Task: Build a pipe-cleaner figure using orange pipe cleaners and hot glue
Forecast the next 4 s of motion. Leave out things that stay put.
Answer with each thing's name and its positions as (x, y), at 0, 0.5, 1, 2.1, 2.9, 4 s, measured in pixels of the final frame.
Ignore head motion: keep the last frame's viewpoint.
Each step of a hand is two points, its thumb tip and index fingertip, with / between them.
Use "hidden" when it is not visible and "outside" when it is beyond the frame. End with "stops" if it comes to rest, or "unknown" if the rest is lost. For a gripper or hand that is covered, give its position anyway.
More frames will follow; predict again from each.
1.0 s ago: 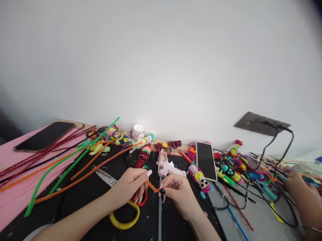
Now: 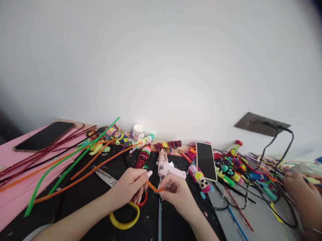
left hand: (152, 172)/(144, 189) (153, 175)/(144, 192) (153, 175)/(145, 193) (153, 176)/(143, 191) (154, 179)/(148, 191) (160, 188)/(155, 197)
right hand: (156, 195)/(160, 190) (153, 202)/(156, 198) (153, 201)/(159, 194) (154, 200)/(157, 196) (155, 193)/(156, 183) (163, 181)/(157, 177)

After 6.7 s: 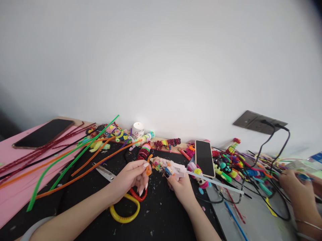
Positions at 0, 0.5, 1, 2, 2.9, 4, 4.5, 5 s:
short orange pipe cleaner: (148, 165) (148, 165) (149, 165) (151, 191) (151, 194) stops
pale pink hot glue gun: (171, 167) (171, 167) (174, 164) (163, 164) stops
left hand: (151, 163)/(146, 174) (151, 163)/(145, 174) (150, 163)/(146, 174) (156, 186)/(146, 200) (156, 190)/(148, 201) (155, 192)/(149, 201) (155, 192)/(149, 201) (156, 190)/(149, 199)
right hand: (167, 173)/(164, 173) (167, 174)/(165, 175) (170, 170)/(168, 167) (162, 180)/(160, 182) (159, 189)/(160, 183) (157, 189)/(161, 186) (156, 190)/(161, 186) (158, 189)/(163, 184)

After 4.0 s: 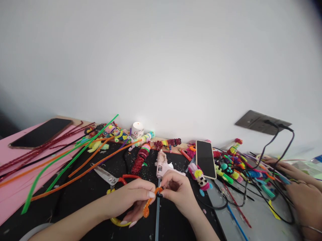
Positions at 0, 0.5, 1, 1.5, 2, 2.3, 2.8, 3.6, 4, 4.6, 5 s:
short orange pipe cleaner: (150, 199) (151, 199) (151, 197) (152, 196) (153, 197) (152, 182) (152, 184) (152, 180) (154, 177) stops
left hand: (155, 195)/(149, 205) (155, 195)/(148, 204) (156, 193)/(149, 202) (158, 190)/(150, 201) (159, 191)/(150, 201) (153, 184)/(149, 191) (148, 183)/(144, 193) (149, 178)/(147, 187) (154, 175)/(151, 186) (154, 177)/(148, 192) (154, 180)/(147, 192)
right hand: (157, 192)/(161, 188) (156, 193)/(162, 189) (158, 192)/(163, 187) (161, 188)/(159, 185) (162, 188)/(159, 186) (166, 176)/(163, 176) (163, 182)/(160, 191) (160, 182)/(159, 192) (162, 179)/(158, 188) (158, 184)/(158, 196) (157, 185)/(160, 198)

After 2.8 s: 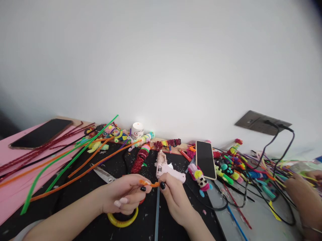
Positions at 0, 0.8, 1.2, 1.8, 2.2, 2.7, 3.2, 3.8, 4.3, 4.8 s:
short orange pipe cleaner: (152, 185) (151, 181) (154, 178) (153, 177) (154, 179) (154, 180) (154, 180) (153, 174) stops
left hand: (148, 184)/(144, 193) (149, 179)/(147, 187) (154, 175)/(151, 187) (153, 178)/(147, 192) (154, 180)/(147, 193) (155, 182)/(147, 195) (155, 181)/(148, 193) (153, 175)/(148, 187) stops
right hand: (162, 183)/(160, 191) (160, 182)/(158, 193) (162, 179)/(157, 188) (158, 184)/(158, 197) (156, 186)/(159, 198) (155, 188)/(158, 200) (155, 187)/(159, 200) (158, 186)/(161, 182) (160, 183)/(159, 184) (160, 184)/(158, 185)

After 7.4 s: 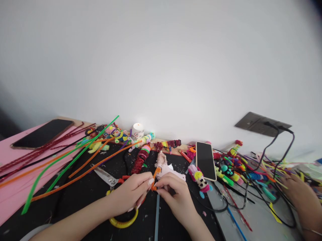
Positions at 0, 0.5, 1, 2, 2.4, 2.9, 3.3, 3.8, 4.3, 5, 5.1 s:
short orange pipe cleaner: (154, 177) (154, 177) (148, 167) (153, 176) (154, 177) (153, 180) (152, 181) (153, 181) (152, 183) (153, 178) (152, 176)
left hand: (154, 179)/(148, 192) (154, 179)/(148, 191) (148, 167)/(144, 179) (154, 177)/(147, 194) (154, 179)/(150, 192) (151, 171)/(142, 183) (150, 170)/(140, 183) (150, 170)/(145, 186) (151, 176)/(141, 190) (150, 172)/(145, 188) (149, 170)/(145, 185)
right hand: (158, 188)/(155, 189) (158, 188)/(156, 187) (171, 175)/(165, 175) (158, 184)/(156, 176) (161, 182)/(159, 181) (160, 183)/(157, 181) (160, 182)/(157, 181) (160, 183)/(157, 181) (161, 184)/(156, 182) (160, 184)/(158, 170) (163, 180)/(159, 171)

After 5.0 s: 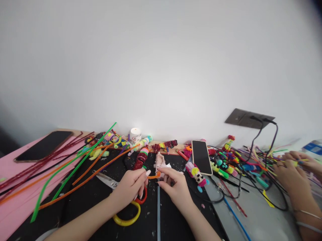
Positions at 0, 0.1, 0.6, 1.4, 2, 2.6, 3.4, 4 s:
short orange pipe cleaner: (152, 177) (151, 175) (153, 176) (144, 162) (153, 175) (152, 175) (156, 185) (147, 162)
left hand: (149, 172)/(145, 187) (147, 170)/(145, 184) (149, 171)/(147, 184) (141, 159)/(142, 171) (147, 170)/(146, 184) (147, 171)/(144, 186) (153, 179)/(153, 196) (146, 165)/(144, 177)
right hand: (159, 181)/(156, 170) (161, 178)/(157, 170) (159, 180)/(158, 182) (170, 167)/(170, 175) (158, 181)/(160, 184) (158, 183)/(158, 178) (158, 185)/(160, 183) (172, 175)/(168, 162)

